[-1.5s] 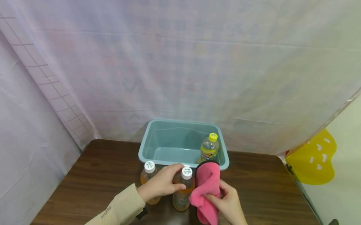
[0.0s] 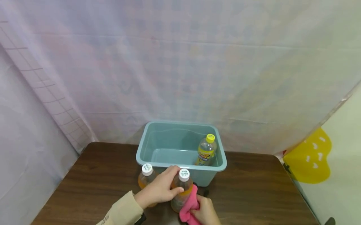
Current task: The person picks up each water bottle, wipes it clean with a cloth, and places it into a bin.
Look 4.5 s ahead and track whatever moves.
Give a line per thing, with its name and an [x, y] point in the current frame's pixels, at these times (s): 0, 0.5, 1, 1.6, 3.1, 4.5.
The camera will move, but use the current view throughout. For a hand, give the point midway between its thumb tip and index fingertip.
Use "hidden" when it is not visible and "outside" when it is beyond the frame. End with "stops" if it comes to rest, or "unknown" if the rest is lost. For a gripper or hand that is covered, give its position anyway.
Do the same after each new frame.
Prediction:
pink cloth with black trim: [190, 206] [192, 202] [193, 188] [193, 200] [195, 191] [204, 203]
right hand: [195, 202] [196, 198] [195, 182] [197, 195] [197, 186] [207, 205]

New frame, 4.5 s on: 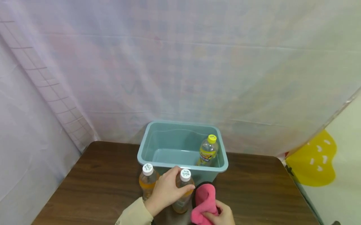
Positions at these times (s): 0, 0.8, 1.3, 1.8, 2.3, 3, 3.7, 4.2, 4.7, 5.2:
pink cloth with black trim: [205, 204] [210, 200] [207, 192] [198, 190] [197, 199] [195, 207] [198, 191] [197, 203] [195, 209] [203, 196]
right hand: [208, 206] [214, 200] [210, 187] [200, 185] [199, 194] [198, 202] [201, 185] [200, 199] [199, 203] [204, 190]

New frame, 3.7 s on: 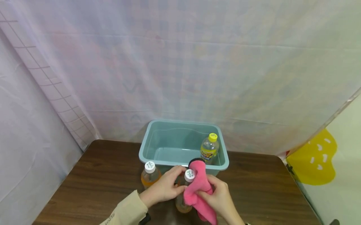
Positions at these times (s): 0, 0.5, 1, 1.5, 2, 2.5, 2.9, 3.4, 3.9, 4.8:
pink cloth with black trim: [199, 189] [197, 201] [196, 207] [204, 194] [202, 191] [198, 203] [196, 207] [203, 195] [213, 191] [242, 208]
right hand: [202, 183] [201, 197] [200, 201] [205, 188] [203, 184] [201, 197] [201, 201] [205, 189] [217, 186] [246, 209]

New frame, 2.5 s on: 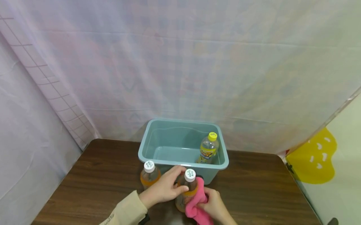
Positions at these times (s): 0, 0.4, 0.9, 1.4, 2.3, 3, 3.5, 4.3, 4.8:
pink cloth with black trim: [197, 202] [196, 206] [203, 194] [213, 191] [242, 207] stops
right hand: [200, 196] [200, 200] [204, 189] [217, 186] [245, 208] [240, 207] [241, 204] [238, 180] [227, 165]

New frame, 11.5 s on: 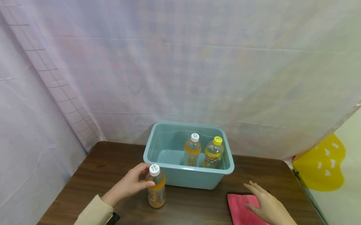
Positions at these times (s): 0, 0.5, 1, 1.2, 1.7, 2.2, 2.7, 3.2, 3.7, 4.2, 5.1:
pink cloth with black trim: [247, 209] [247, 209] [249, 209] [249, 209] [245, 211] [242, 211] [217, 204] [184, 191] [167, 187] [165, 190] [164, 201]
right hand: [245, 194] [247, 213] [247, 213] [247, 212] [240, 218] [240, 219] [221, 206] [189, 189] [170, 180] [168, 183] [169, 195]

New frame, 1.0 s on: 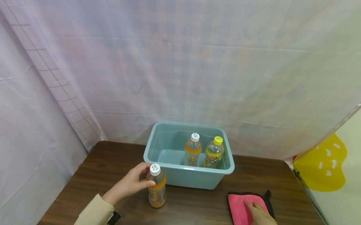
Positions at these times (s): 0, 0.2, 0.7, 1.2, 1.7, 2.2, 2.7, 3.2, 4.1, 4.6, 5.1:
pink cloth with black trim: [249, 209] [249, 209] [246, 211] [243, 211] [217, 204] [184, 190] [167, 186] [165, 190] [165, 200] [162, 185] [165, 190]
right hand: [247, 213] [248, 212] [240, 218] [240, 219] [222, 206] [189, 189] [171, 179] [168, 183] [169, 195] [167, 177] [170, 184]

